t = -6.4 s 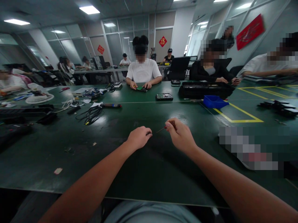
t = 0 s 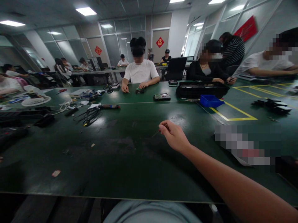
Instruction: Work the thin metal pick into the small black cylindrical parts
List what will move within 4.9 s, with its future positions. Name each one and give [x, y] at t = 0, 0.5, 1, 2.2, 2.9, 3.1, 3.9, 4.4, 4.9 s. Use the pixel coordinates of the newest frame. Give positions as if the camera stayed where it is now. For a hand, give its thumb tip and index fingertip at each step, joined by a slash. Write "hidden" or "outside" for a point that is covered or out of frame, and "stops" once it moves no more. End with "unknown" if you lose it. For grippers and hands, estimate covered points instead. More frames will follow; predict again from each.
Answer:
small black cylindrical part with silver rim: hidden hidden [36, 129] [152, 140] [148, 131] stops
right hand: [160, 126]/[159, 129] [160, 126]/[159, 129] [161, 126]/[160, 129] [164, 123]/[163, 125] [165, 123]/[163, 123] [164, 123]/[163, 124] [163, 126]/[162, 127] [165, 122]/[162, 123] [166, 122]/[162, 122]

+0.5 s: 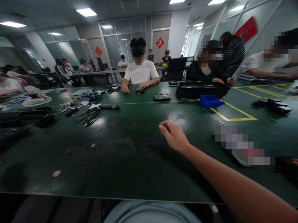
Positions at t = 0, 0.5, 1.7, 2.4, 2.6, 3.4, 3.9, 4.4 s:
small black cylindrical part with silver rim: hidden [37, 129] [152, 141] [148, 131] stops
right hand: [160, 126]/[159, 129] [161, 126]/[160, 129] [164, 123]/[163, 125] [165, 123]/[163, 124] [164, 123]/[163, 124] [163, 126]/[162, 127] [165, 122]/[162, 124] [166, 122]/[162, 122]

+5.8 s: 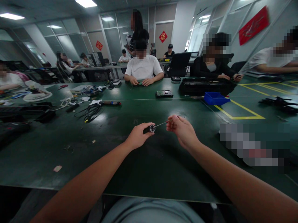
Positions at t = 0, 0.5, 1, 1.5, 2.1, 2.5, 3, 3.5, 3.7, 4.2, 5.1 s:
right hand: [172, 114]/[169, 119] [172, 115]/[169, 118] [166, 119]/[168, 125] [167, 119]/[164, 125] [166, 121]/[162, 120] [167, 120]/[163, 122] [168, 122]/[164, 121] [170, 115]/[168, 121] [171, 115]/[170, 120] [169, 116]/[168, 120] [168, 118]/[166, 123]

